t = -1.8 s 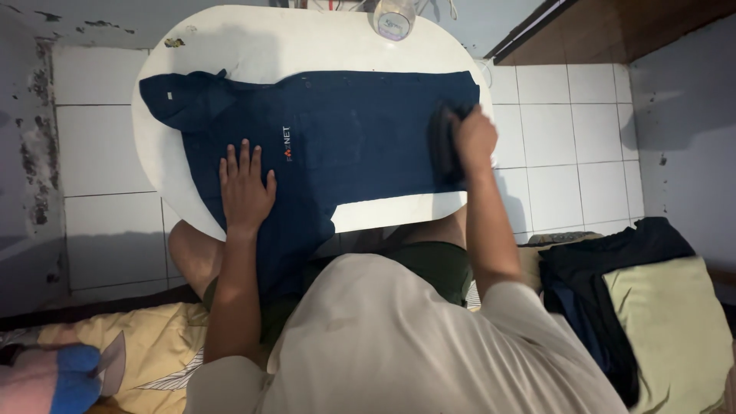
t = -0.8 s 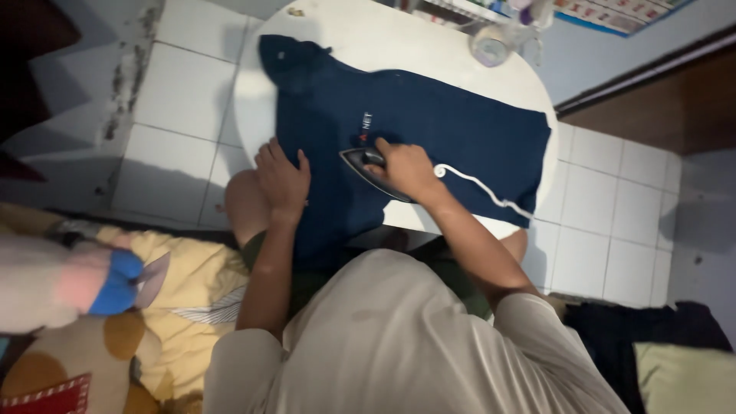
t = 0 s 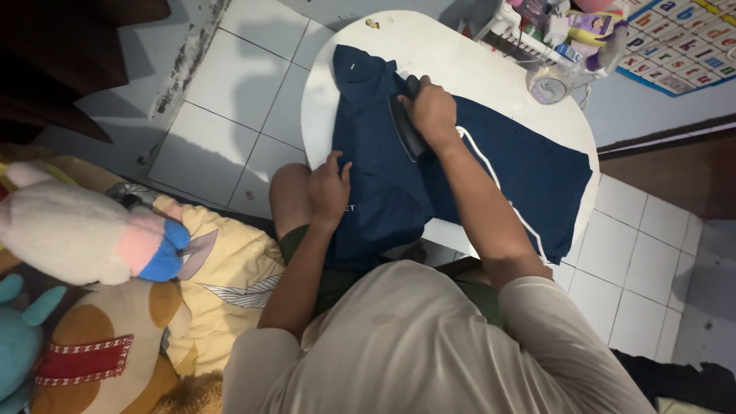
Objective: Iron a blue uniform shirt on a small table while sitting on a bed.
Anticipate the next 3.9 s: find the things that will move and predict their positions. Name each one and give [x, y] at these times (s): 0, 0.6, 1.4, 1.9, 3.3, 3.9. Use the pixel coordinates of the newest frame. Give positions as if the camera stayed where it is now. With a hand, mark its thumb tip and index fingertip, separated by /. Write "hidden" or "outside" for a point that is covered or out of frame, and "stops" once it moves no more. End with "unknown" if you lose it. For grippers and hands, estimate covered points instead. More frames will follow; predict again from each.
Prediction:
navy blue uniform shirt: [420, 167] [435, 156] [436, 171] [444, 161] [445, 178] [425, 172]
black clothes iron: [411, 123] [386, 134] [388, 138] [437, 198] [573, 240] [603, 205]
left hand: [348, 162]/[339, 152] [342, 162]/[336, 152] [339, 135]/[332, 141] [337, 134]/[331, 140] [333, 138]/[329, 144] [303, 130]/[296, 137]
right hand: [400, 99]/[421, 90] [376, 116]/[400, 106] [379, 120]/[400, 105] [426, 197]/[439, 178] [565, 221]/[589, 220] [605, 189]/[623, 186]

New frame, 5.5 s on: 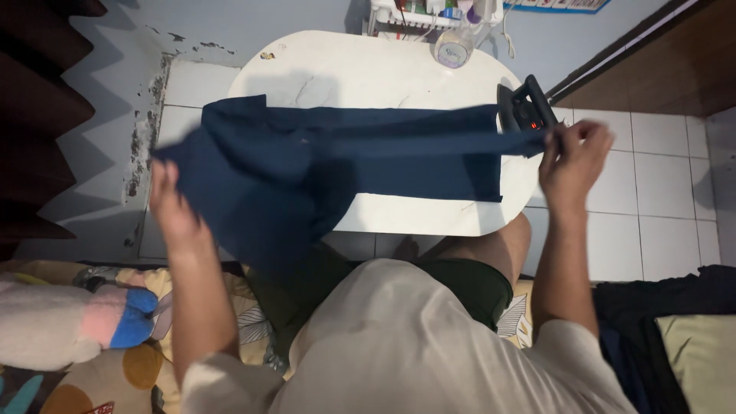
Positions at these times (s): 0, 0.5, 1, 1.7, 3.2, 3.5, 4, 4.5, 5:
navy blue uniform shirt: [328, 161] [362, 103] [368, 100] [361, 122] [357, 160] [352, 157] [358, 155] stops
right hand: [554, 136]/[555, 134] [539, 3]/[537, 2] [496, 42]/[513, 17] [482, 189]/[483, 181] [443, 84]/[450, 75] [451, 77]/[459, 72] [429, 134]/[439, 112] [433, 135]/[443, 112] [468, 14]/outside

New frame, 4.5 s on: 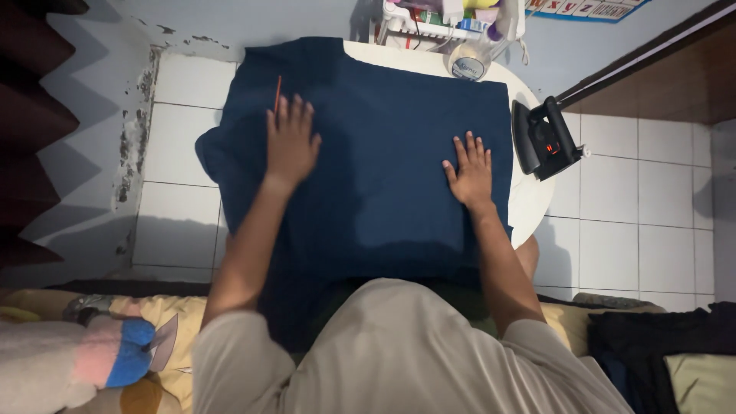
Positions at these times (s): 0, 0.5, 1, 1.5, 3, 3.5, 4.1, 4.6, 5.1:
black clothes iron: [545, 139] [545, 139] [545, 139] [545, 139] [545, 139] [545, 139] [545, 139] [545, 139] [560, 137]
clear spray bottle with purple nozzle: [473, 55] [482, 50] [508, 85] [396, 215] [511, 315] [536, 250] [487, 50] [472, 52] [472, 52]
left hand: [320, 138]/[308, 107] [320, 182]/[306, 153] [276, 183]/[250, 160] [214, 172]/[220, 186] [222, 218]/[224, 232] [226, 221]/[231, 225] [231, 226]/[235, 231] [231, 226]/[232, 226] [277, 181]/[262, 165]
right hand: [444, 161]/[456, 136] [491, 27]/[520, 9] [508, 70]/[542, 39] [383, 200]/[376, 184] [503, 296]/[502, 282] [533, 247]/[550, 230] [495, 29]/[529, 0] [534, 79]/[574, 46] [566, 116]/[590, 109]

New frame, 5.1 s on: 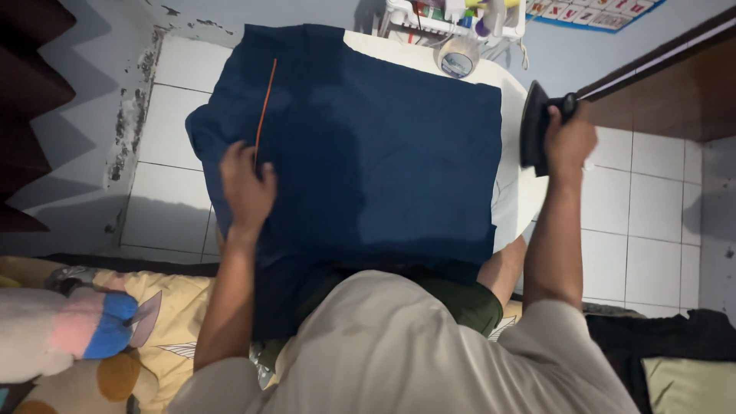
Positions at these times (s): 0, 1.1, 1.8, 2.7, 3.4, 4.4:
black clothes iron: [543, 129] [412, 137] [457, 124] [434, 131] [383, 173] [401, 157]
left hand: [266, 165]/[252, 149] [304, 159]/[283, 133] [305, 159]/[284, 134] [304, 159]/[284, 134] [287, 165]/[275, 140] [228, 155]/[186, 142]
right hand: [549, 108]/[571, 101] [405, 123]/[417, 106] [450, 107]/[468, 95] [428, 112]/[444, 100] [377, 166]/[391, 152] [399, 147]/[411, 133]

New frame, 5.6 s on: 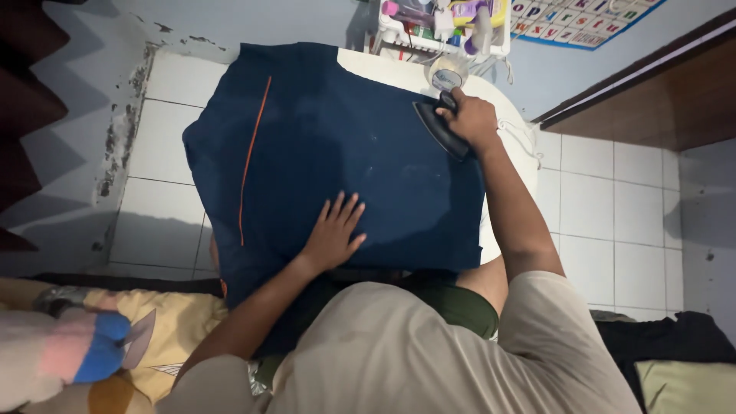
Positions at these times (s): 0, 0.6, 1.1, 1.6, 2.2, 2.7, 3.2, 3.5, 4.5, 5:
black clothes iron: [444, 125] [586, 171] [603, 189] [651, 206] [536, 153] [361, 203] [396, 207] [378, 209] [415, 218] [388, 228]
left hand: [364, 235]/[362, 202] [466, 148]/[475, 134] [494, 113]/[495, 113] [510, 112]/[512, 105] [288, 141]/[277, 112] [281, 141]/[275, 115] [275, 140]/[270, 116] [273, 139]/[269, 115] stops
right hand: [438, 112]/[454, 99] [592, 157]/[613, 154] [615, 180]/[634, 183] [712, 214]/[692, 190] [565, 149]/[564, 138] [359, 204]/[372, 193] [391, 207]/[405, 196] [376, 207]/[388, 195] [414, 217]/[428, 204] [385, 231]/[400, 219]

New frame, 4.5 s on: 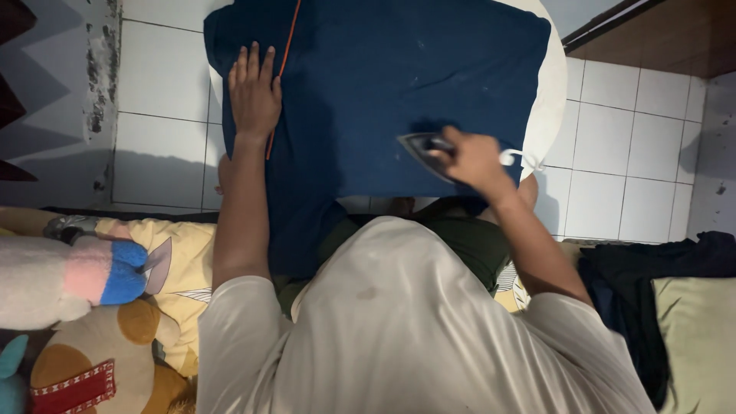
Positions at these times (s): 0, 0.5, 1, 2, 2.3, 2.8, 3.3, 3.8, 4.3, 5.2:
black clothes iron: [432, 154] [405, 165] [468, 171] [446, 110] [477, 121] [427, 105] [516, 118] [517, 113] [527, 113] [463, 159]
left hand: [277, 75]/[270, 47] [276, 73]/[269, 45] [278, 75]/[269, 46] [350, 69]/[346, 41] [350, 70]/[345, 42] [347, 69]/[343, 40] [385, 85]/[391, 61] [403, 96]/[413, 80] [389, 104]/[393, 76] [251, 139]/[236, 143]
right hand: [432, 153]/[445, 140] [403, 168]/[418, 156] [464, 170]/[478, 161] [444, 94]/[462, 85] [473, 110]/[490, 101] [422, 99]/[437, 86] [515, 100]/[533, 94] [518, 97]/[536, 95] [526, 95]/[544, 93] [457, 157]/[474, 144]

